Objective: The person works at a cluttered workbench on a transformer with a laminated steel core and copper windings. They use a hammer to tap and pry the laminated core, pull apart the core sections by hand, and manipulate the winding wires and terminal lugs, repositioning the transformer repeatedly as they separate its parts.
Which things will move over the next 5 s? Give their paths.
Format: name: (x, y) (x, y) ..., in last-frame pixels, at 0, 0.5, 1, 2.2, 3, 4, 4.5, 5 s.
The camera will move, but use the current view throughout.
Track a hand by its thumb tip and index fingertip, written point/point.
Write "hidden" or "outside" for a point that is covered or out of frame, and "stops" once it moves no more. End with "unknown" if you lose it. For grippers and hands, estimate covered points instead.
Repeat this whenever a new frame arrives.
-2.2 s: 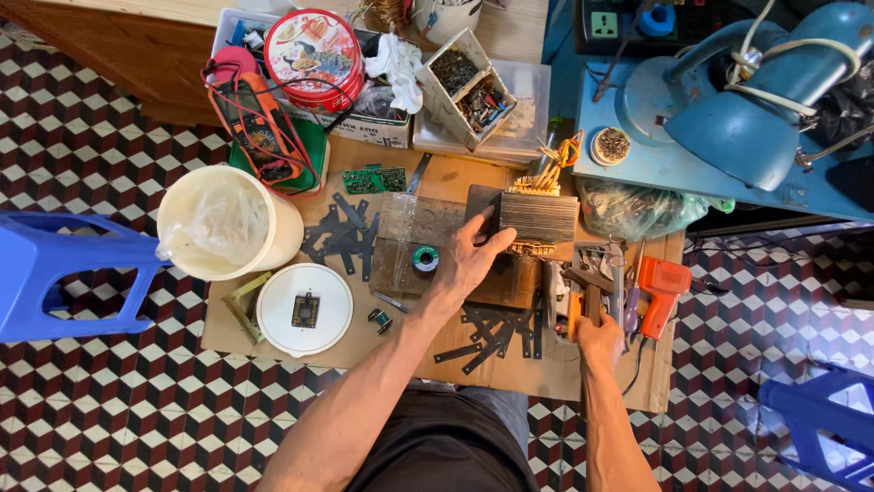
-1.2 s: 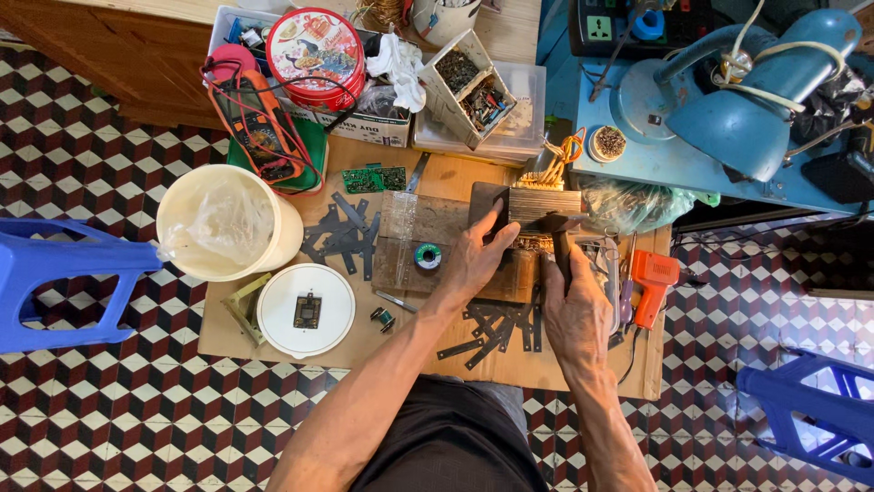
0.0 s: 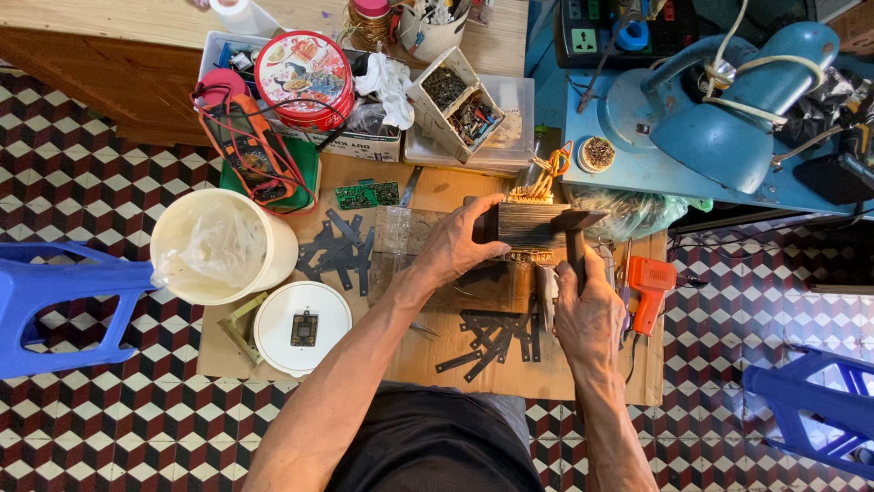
wooden-handled hammer: (575, 249) (582, 228) (520, 238) (572, 273) (595, 282) (588, 319) (588, 320) (582, 304)
thin dark steel lamination strip: hidden hidden hidden hidden hidden hidden (325, 249) (518, 235)
left hand: (510, 251)/(504, 192) (511, 251)/(505, 200) (511, 249)/(502, 197) (518, 251)/(522, 202) (551, 257)/(544, 211) (350, 264)/(346, 248) (344, 236)/(333, 232) (515, 243)/(520, 236)
right hand: (563, 269)/(574, 252) (571, 240)/(583, 223) (518, 252)/(527, 236) (574, 263)/(559, 270) (587, 286)/(595, 264) (584, 380)/(608, 360) (572, 379)/(590, 359) (575, 326)/(582, 310)

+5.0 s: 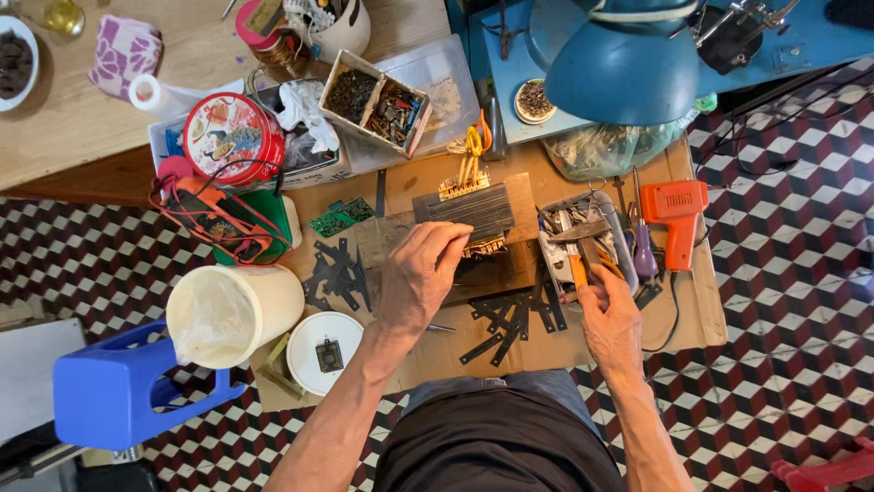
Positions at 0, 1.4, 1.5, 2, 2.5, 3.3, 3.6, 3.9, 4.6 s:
wooden-handled hammer: (591, 260) (602, 279) stops
thin dark steel lamination strip: (462, 230) (469, 248) (469, 249) (469, 249) (470, 249) (471, 246) (480, 244) (521, 276) (527, 238)
left hand: (462, 239)/(463, 230) (455, 253)/(454, 241) (453, 254)/(454, 242) (454, 255)/(453, 244) (454, 254)/(454, 243) (455, 254)/(457, 240) (457, 252)/(461, 237) (514, 283)/(515, 267) (485, 249)/(404, 218)
right hand: (586, 288)/(594, 267) (578, 256)/(574, 243) (578, 254)/(575, 243) (578, 253)/(575, 243) (579, 252)/(575, 243) (576, 257)/(570, 248) (526, 258)/(517, 255) (516, 289)/(497, 273) (561, 225)/(542, 224)

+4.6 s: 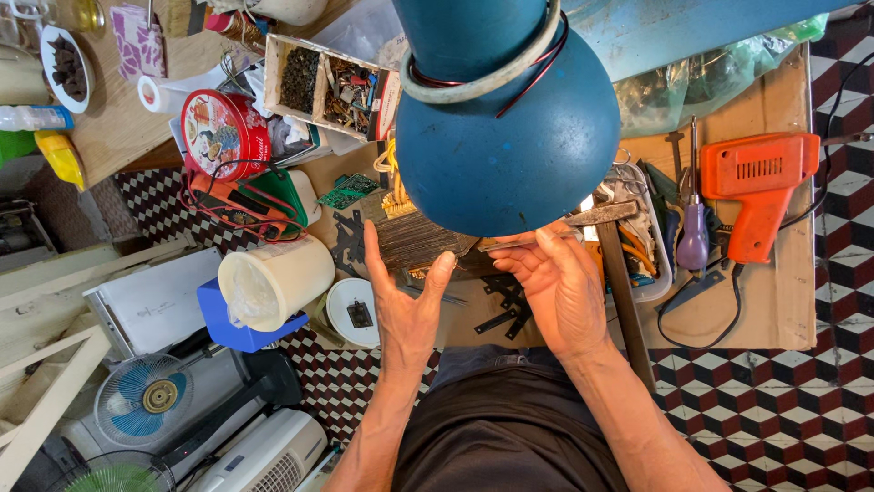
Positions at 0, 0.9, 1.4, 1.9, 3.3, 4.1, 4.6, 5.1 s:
thin dark steel lamination strip: hidden hidden hidden hidden hidden (382, 258) (357, 270) (404, 250)
left hand: (450, 261)/(370, 223) (453, 261)/(363, 222) (455, 262)/(365, 222) (453, 262)/(365, 223) (435, 247)/(419, 200) (387, 253)/(384, 256) (361, 261)/(358, 262) (404, 262)/(399, 252)
right hand: (546, 230)/(524, 227) (536, 235)/(514, 229) (538, 223)/(508, 220) (523, 229)/(502, 220) (492, 254)/(506, 212) (605, 345)/(618, 323) (561, 335)/(570, 313) (564, 260)/(565, 241)

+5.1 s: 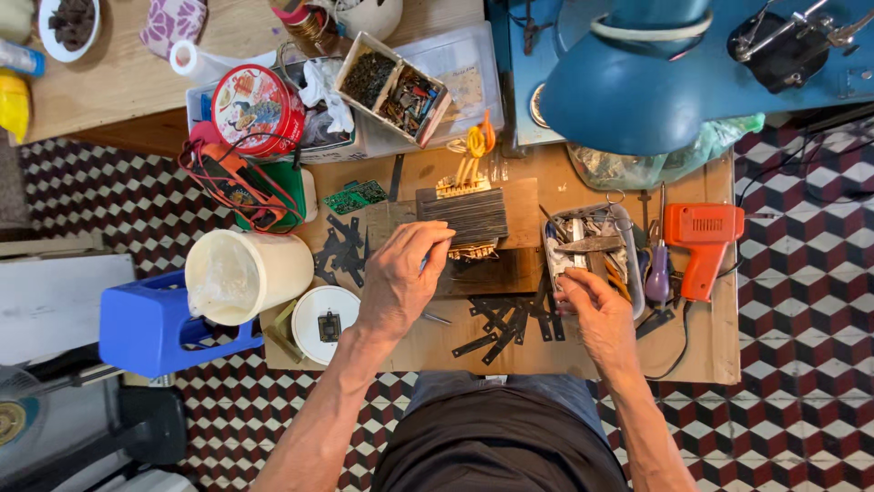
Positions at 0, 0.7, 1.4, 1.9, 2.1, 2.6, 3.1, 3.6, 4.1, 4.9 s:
wooden-handled hammer: (597, 265) (599, 280) (597, 280) (597, 278) (598, 278) (597, 279) (596, 282) (593, 286) (509, 259) (520, 260)
thin dark steel lamination strip: (448, 230) (466, 242) (464, 245) (465, 243) (465, 244) (468, 244) hidden hidden hidden hidden
left hand: (443, 242)/(444, 230) (448, 248)/(451, 238) (446, 251)/(450, 239) (446, 252)/(450, 238) (446, 252)/(453, 238) (429, 261)/(458, 236) (429, 266)/(457, 233) (448, 274)/(419, 217) (465, 256)/(444, 185) (466, 249)/(450, 181)
right hand: (563, 276)/(559, 265) (592, 284)/(605, 266) (593, 288)/(605, 270) (594, 287)/(605, 269) (594, 287)/(605, 269) (594, 287)/(605, 270) (580, 298)/(604, 269) (578, 308)/(600, 273) (512, 287)/(519, 246) (518, 284)/(532, 244)

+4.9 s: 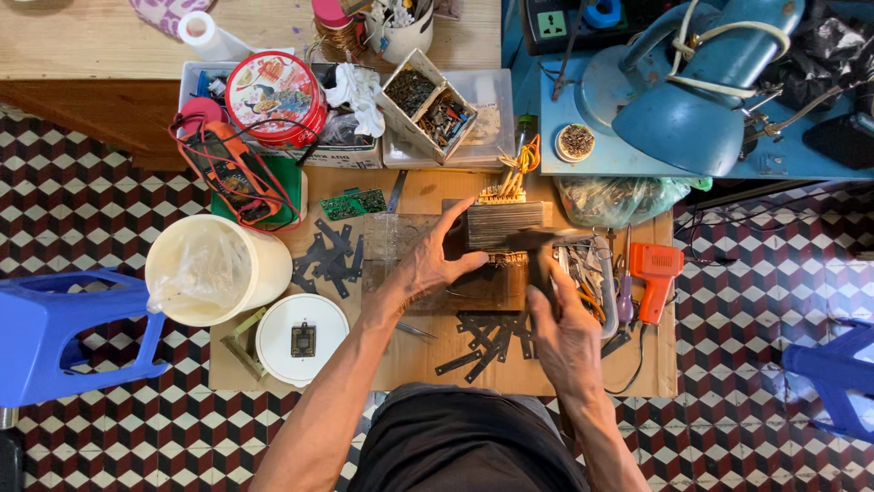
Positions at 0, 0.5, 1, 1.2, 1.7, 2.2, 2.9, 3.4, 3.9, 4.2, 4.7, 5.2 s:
wooden-handled hammer: (539, 271) (577, 288) (585, 293) (588, 276) (560, 261) (598, 302) (598, 317) stops
thin dark steel lamination strip: (457, 362) (457, 362) (457, 362) (457, 362) (457, 362) (465, 359) (459, 344) (504, 216) (472, 234) (485, 251) (479, 257) (477, 262)
left hand: (485, 259)/(470, 196) (511, 238)/(468, 199) (518, 233)/(472, 191) (520, 232)/(473, 188) (522, 230)/(474, 186) (470, 363)/(460, 343) (467, 348)/(466, 328) (495, 221)/(491, 214) (484, 238)/(488, 227) (465, 245)/(473, 233) (464, 252)/(469, 239) (464, 254)/(468, 241)
right hand: (535, 293)/(549, 258) (573, 276)/(560, 263) (577, 291)/(576, 267) (576, 294)/(592, 256) (555, 280)/(563, 243) (588, 313)/(602, 287) (574, 319)/(580, 301) (669, 452)/(624, 460) (716, 346)/(683, 368) (544, 274)/(532, 265) (512, 276)/(504, 261) (511, 277)/(501, 269)

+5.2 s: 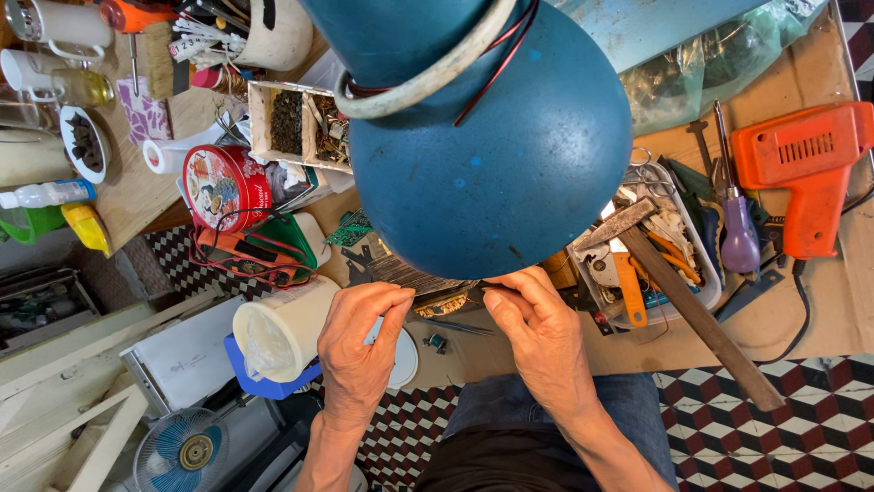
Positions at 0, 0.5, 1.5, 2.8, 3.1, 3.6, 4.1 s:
laminated-core transformer with yellow wires: (417, 280) (417, 280) (417, 280) (435, 256) (433, 259) (428, 266) (428, 266)
thin dark steel lamination strip: hidden hidden hidden hidden (522, 327) (518, 346) (453, 301)
left hand: (408, 303)/(404, 290) (410, 303)/(406, 293) (407, 317)/(414, 289) (418, 287)/(424, 248) (418, 287)/(423, 246) (404, 314)/(388, 284) (415, 313)/(414, 291)
right hand: (491, 298)/(484, 283) (495, 299)/(487, 278) (495, 295)/(489, 281) (514, 309)/(524, 294) (499, 320)/(507, 305) (525, 355)/(524, 336) (486, 316)/(483, 300)

